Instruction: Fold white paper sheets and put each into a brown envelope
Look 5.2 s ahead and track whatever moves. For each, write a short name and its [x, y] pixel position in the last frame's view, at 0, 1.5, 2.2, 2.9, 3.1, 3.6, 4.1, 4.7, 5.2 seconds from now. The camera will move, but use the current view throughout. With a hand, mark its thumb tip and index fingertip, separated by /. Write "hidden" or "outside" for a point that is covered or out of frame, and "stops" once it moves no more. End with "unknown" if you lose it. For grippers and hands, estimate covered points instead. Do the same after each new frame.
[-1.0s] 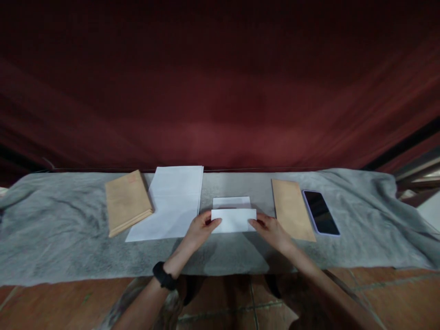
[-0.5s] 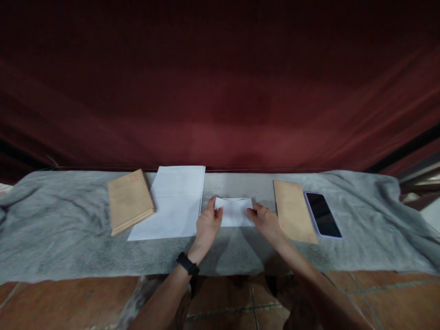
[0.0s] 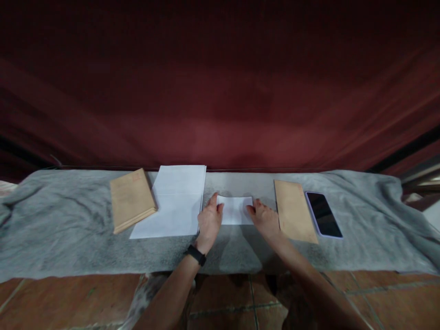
folded white paper sheet: [234, 210] [234, 211] [234, 211] [234, 211] [233, 210] [234, 220] stops
left hand: [220, 205]/[216, 195] [233, 217]/[223, 200] [229, 217]/[223, 200] [226, 227]/[231, 218] [223, 225]/[231, 219] [222, 203]/[223, 203] [237, 218]/[235, 207] [231, 222]/[226, 205] [227, 223]/[217, 206]
right hand: [251, 208]/[256, 204] [246, 218]/[247, 202] [230, 230]/[233, 210] [246, 230]/[248, 211] [248, 227]/[248, 212] [254, 207]/[253, 215] [254, 210]/[253, 211] [238, 228]/[241, 209] [244, 226]/[250, 208]

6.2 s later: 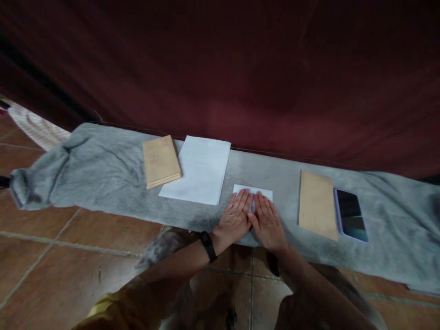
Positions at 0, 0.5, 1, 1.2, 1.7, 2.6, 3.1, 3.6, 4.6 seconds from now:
folded white paper sheet: [252, 202] [251, 201] [251, 201] [250, 198] [250, 199] [258, 200] [269, 191] [254, 196] [251, 197]
left hand: [248, 215]/[253, 196] [254, 215]/[252, 196] [241, 205]/[237, 189] [245, 204]/[246, 188] [243, 199]/[243, 186] [252, 189]/[247, 190] [249, 179]/[247, 180] unknown
right hand: [251, 215]/[256, 196] [259, 214]/[265, 196] [264, 211]/[268, 196] [255, 205]/[256, 191] [259, 202]/[262, 190] [253, 212]/[256, 192] [281, 198]/[267, 190] [274, 199]/[271, 192] [259, 203]/[263, 191]

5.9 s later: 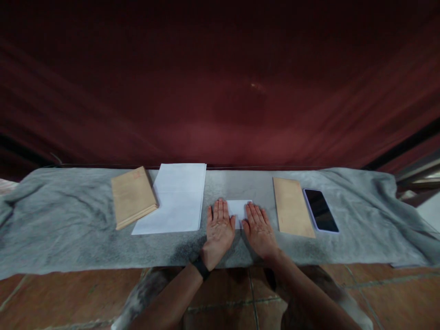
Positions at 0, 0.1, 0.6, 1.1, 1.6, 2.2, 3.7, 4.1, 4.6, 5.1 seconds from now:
folded white paper sheet: [234, 214] [234, 215] [234, 215] [234, 215] [235, 215] [235, 216] [234, 216] [239, 214] [236, 222] [237, 223]
left hand: [231, 218]/[225, 203] [231, 218]/[225, 202] [251, 222]/[245, 205] [243, 221]/[234, 204] [242, 223]/[237, 204] [251, 251]/[254, 229] [224, 207]/[228, 205] [230, 227]/[238, 228] [241, 237]/[240, 217] [237, 240]/[232, 215]
right hand: [245, 223]/[247, 207] [244, 224]/[246, 208] [248, 227]/[244, 209] [251, 226]/[253, 209] [244, 221]/[242, 206] [250, 212]/[245, 203] [253, 215]/[249, 198] [266, 217]/[250, 212] [244, 226]/[242, 210] [252, 216]/[246, 206]

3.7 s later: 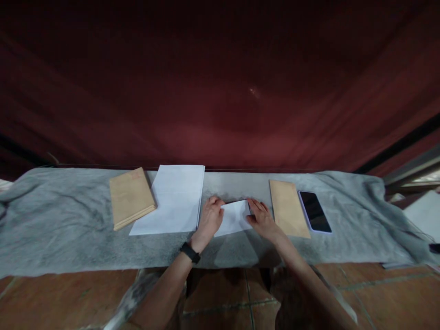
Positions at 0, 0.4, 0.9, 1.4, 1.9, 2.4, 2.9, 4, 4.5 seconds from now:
left hand: [221, 208]/[226, 206] [227, 227]/[235, 229] [238, 237]/[237, 217] [234, 240]/[230, 216] [231, 231]/[233, 213] [234, 236]/[224, 213] [225, 232]/[220, 214] [235, 241]/[234, 221] [252, 269]/[254, 240]
right hand: [250, 216]/[246, 199] [263, 217]/[247, 212] [242, 227]/[239, 211] [249, 217]/[243, 208] [235, 228]/[233, 213] [241, 229]/[243, 211] [248, 231]/[249, 214] [247, 234]/[244, 217] [253, 225]/[245, 215]

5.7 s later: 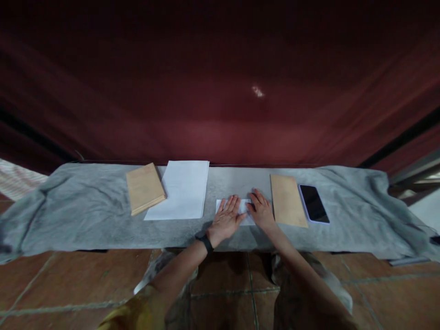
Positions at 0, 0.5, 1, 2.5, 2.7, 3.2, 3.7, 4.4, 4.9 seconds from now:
left hand: [244, 216]/[240, 202] [236, 227]/[244, 218] [231, 197]/[232, 199] [254, 250]/[254, 226] [253, 249]/[253, 227] [245, 230]/[247, 222] [233, 217]/[223, 201] [231, 218]/[224, 202] [229, 219]/[225, 203]
right hand: [250, 205]/[249, 195] [255, 208]/[245, 200] [249, 208]/[243, 209] [247, 202]/[242, 198] [245, 204]/[240, 200] [242, 213]/[239, 201] [241, 216]/[245, 201] [236, 220]/[237, 208] [236, 215]/[236, 203]

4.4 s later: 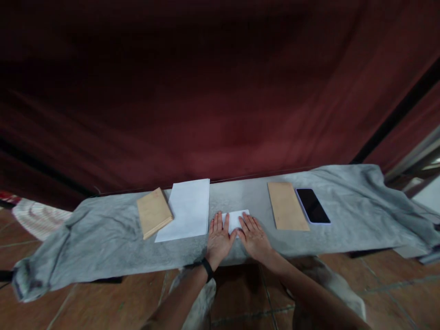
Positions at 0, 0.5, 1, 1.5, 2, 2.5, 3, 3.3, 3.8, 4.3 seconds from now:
folded white paper sheet: [234, 223] [233, 226] [233, 226] [234, 225] [234, 225] [237, 202] [239, 230] stops
left hand: [235, 230]/[227, 216] [234, 231]/[228, 216] [231, 235]/[224, 220] [229, 234]/[221, 220] [237, 228]/[236, 216] [230, 212]/[235, 211] [238, 245]/[245, 243] [241, 244]/[247, 241] [244, 241]/[246, 237] [239, 241]/[232, 222]
right hand: [240, 232]/[240, 219] [240, 227]/[238, 215] [240, 229]/[240, 216] [247, 236]/[250, 221] [247, 236]/[249, 221] [259, 229]/[257, 219] [257, 228]/[254, 217] [251, 240]/[247, 230] [250, 237]/[245, 226] [249, 240]/[245, 227]

